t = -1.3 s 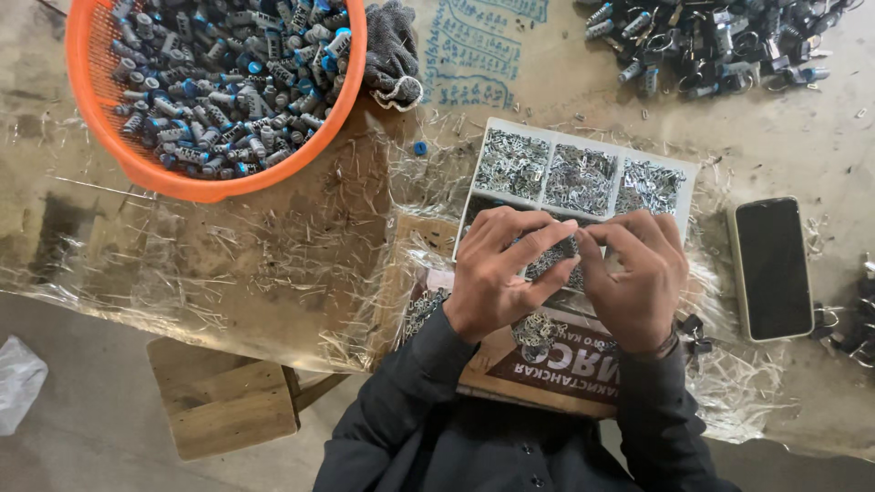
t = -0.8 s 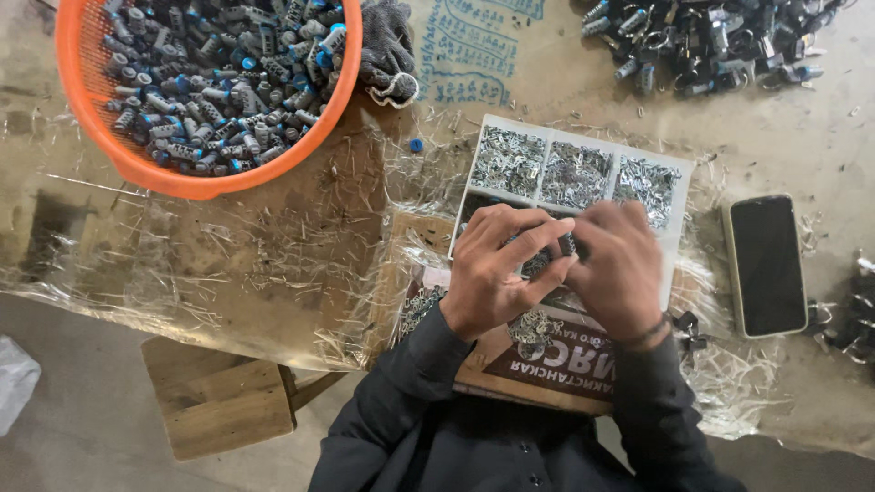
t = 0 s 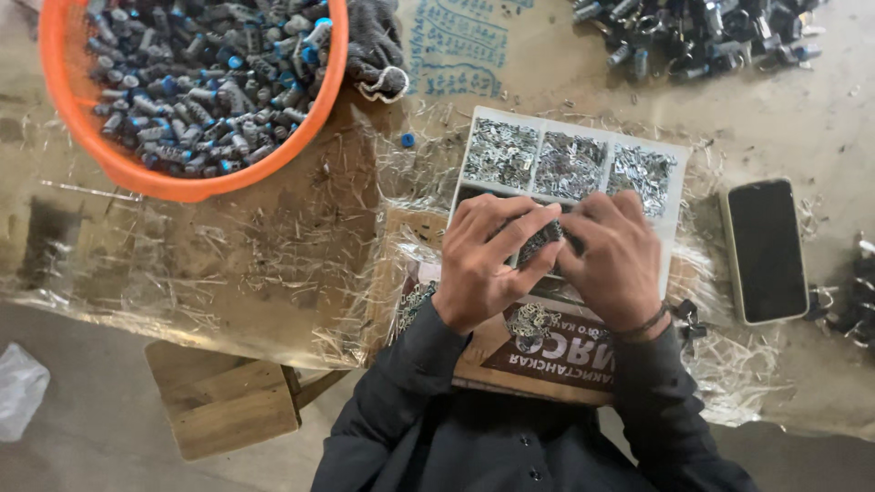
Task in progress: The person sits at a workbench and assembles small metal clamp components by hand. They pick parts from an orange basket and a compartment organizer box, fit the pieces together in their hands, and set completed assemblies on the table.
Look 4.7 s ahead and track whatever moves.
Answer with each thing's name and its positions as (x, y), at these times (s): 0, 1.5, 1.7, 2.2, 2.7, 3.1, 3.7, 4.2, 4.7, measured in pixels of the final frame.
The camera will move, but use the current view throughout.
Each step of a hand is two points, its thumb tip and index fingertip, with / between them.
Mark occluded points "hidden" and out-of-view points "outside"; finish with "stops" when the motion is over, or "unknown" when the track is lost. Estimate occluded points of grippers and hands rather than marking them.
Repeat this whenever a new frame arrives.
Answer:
grey lock cylinder with blue cap: (541, 239) (557, 234) (553, 233) (543, 255) (490, 384) (353, 377) (525, 408) (538, 407) (539, 402)
left hand: (554, 242)/(553, 206) (555, 241)/(557, 211) (559, 244)/(557, 212) (549, 269)/(532, 235) (510, 402)/(473, 363) (377, 385)/(333, 363) (526, 425)/(523, 391) (531, 422)/(536, 387) (530, 413)/(540, 387)
right hand: (563, 231)/(565, 221) (572, 236)/(577, 231) (592, 219)/(588, 226) outside outside (445, 388)/(460, 320) (556, 392)/(559, 382) (550, 398)/(556, 403) (547, 399)/(558, 404)

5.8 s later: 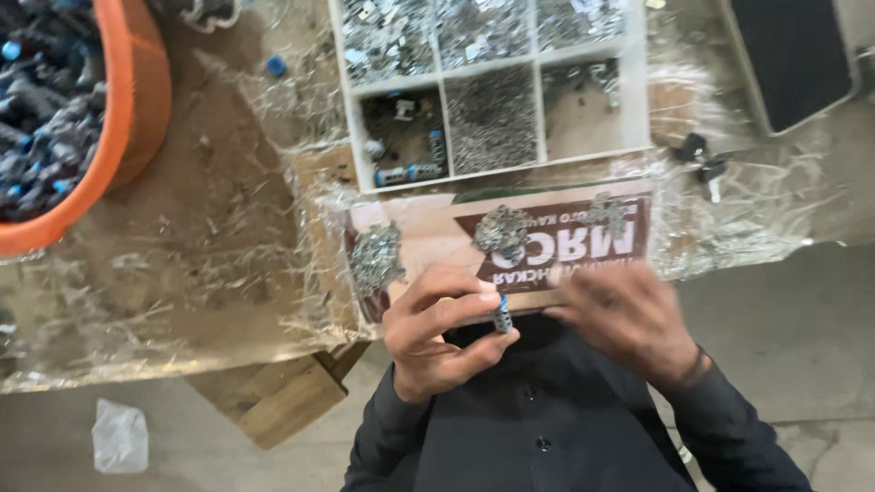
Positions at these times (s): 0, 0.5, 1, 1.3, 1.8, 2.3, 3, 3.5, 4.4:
grey lock cylinder with blue cap: (502, 313) (533, 313) (527, 311) (523, 306) (521, 308) (529, 303) (541, 324) (559, 333) (560, 332)
left hand: (511, 330)/(494, 296) (537, 332)/(523, 293) (527, 332)/(513, 295) (527, 323)/(516, 292) (526, 325)/(512, 290) (535, 323)/(522, 285) (545, 342)/(533, 308) (561, 348)/(555, 315) (556, 342)/(557, 315)
right hand: (558, 312)/(553, 278) (567, 289)/(583, 288) (547, 308)/(547, 297) (540, 313)/(537, 297) (578, 295)/(605, 255) (571, 303)/(574, 283) (556, 315)/(577, 252) (637, 319)/(636, 304) (578, 330)/(585, 301)

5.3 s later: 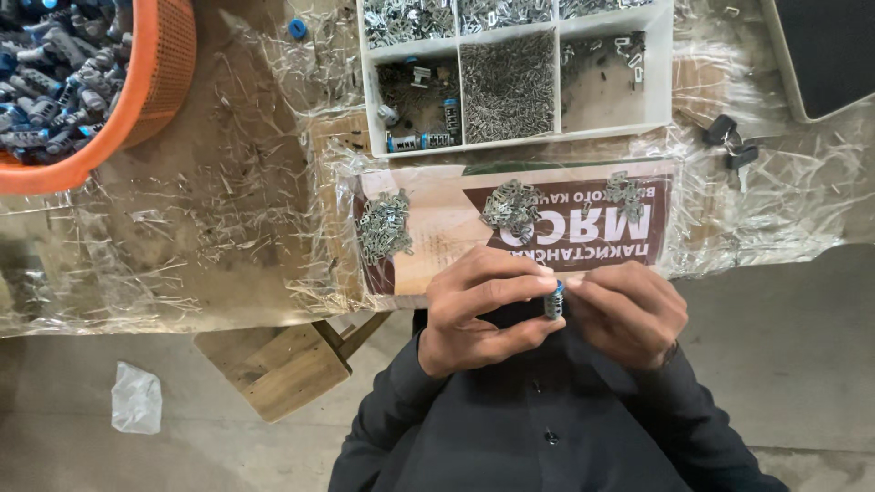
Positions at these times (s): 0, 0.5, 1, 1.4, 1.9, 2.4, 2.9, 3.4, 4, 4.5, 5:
grey lock cylinder with blue cap: (554, 301) (504, 280) (487, 333) (497, 350) (543, 320) (544, 307) (510, 302) (490, 287) (531, 293) (534, 288) (497, 285)
left hand: (553, 316)/(547, 280) (516, 299)/(492, 262) (499, 346)/(472, 317) (508, 364)/(488, 337) (542, 338)/(531, 298) (542, 324)/(533, 286) (518, 322)/(499, 281) (500, 304)/(475, 268) (534, 316)/(518, 272) (534, 304)/(527, 269) (509, 302)/(487, 264)
right hand: (570, 290)/(577, 282) (556, 329)/(537, 302) (531, 288)/(531, 271) (502, 289)/(499, 266) (605, 338)/(608, 336) (556, 304)/(568, 295) (558, 285)/(566, 262) (556, 297)/(534, 287) (552, 307)/(566, 299) (547, 295)/(549, 285) (557, 301)/(546, 288)

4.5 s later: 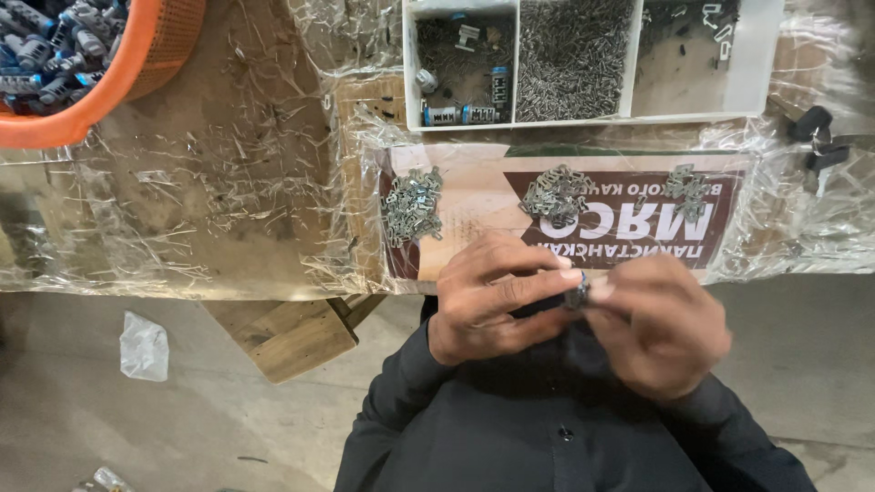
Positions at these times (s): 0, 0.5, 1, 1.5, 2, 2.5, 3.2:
grey lock cylinder with blue cap: (577, 292) (536, 286) (584, 303) (586, 302) (590, 297) (579, 252) (582, 251)
pair of black-headed keys: (819, 139) (819, 139) (819, 139) (819, 139) (819, 139) (819, 139) (651, 247)
left hand: (573, 307)/(575, 274) (545, 305)/(528, 264) (583, 320)/(577, 281) (582, 323)/(579, 280) (587, 314)/(592, 276) (562, 264)/(577, 242) (573, 263)/(584, 238)
right hand: (585, 298)/(593, 290) (589, 300)/(581, 287) (617, 314)/(643, 308) (596, 313)/(616, 307) (601, 300)/(619, 267) (831, 135)/(872, 111) (648, 261)/(669, 241)

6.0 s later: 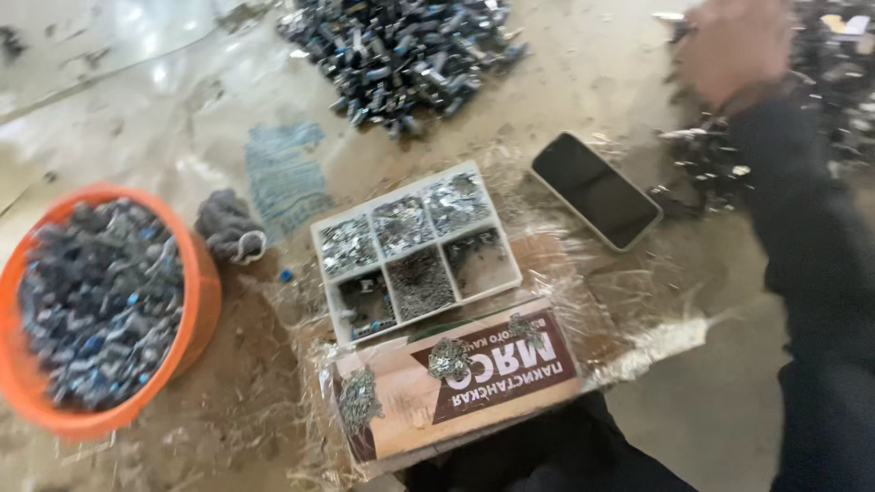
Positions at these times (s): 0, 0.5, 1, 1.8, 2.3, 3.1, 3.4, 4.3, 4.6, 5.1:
grey lock cylinder with blue cap: hidden hidden hidden hidden (504, 374) (398, 279) (395, 280) (393, 287) (390, 286) (399, 283)

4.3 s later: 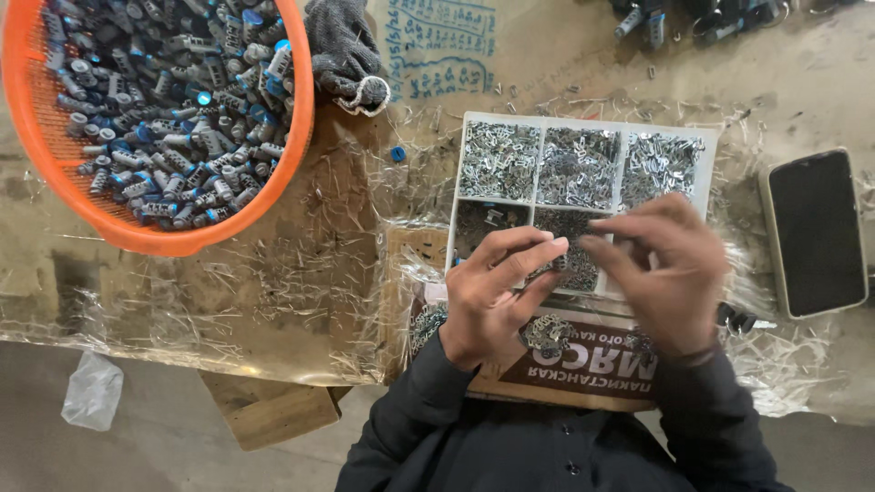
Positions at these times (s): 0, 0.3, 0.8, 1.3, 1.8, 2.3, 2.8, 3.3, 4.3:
right hand: (583, 243)/(589, 230) (589, 241)/(598, 237) (578, 265)/(579, 257) (571, 239)/(576, 231) (587, 250)/(591, 246) (577, 271)/(582, 260) (583, 239)/(589, 232) (579, 265)/(582, 254) (581, 257)/(576, 249)

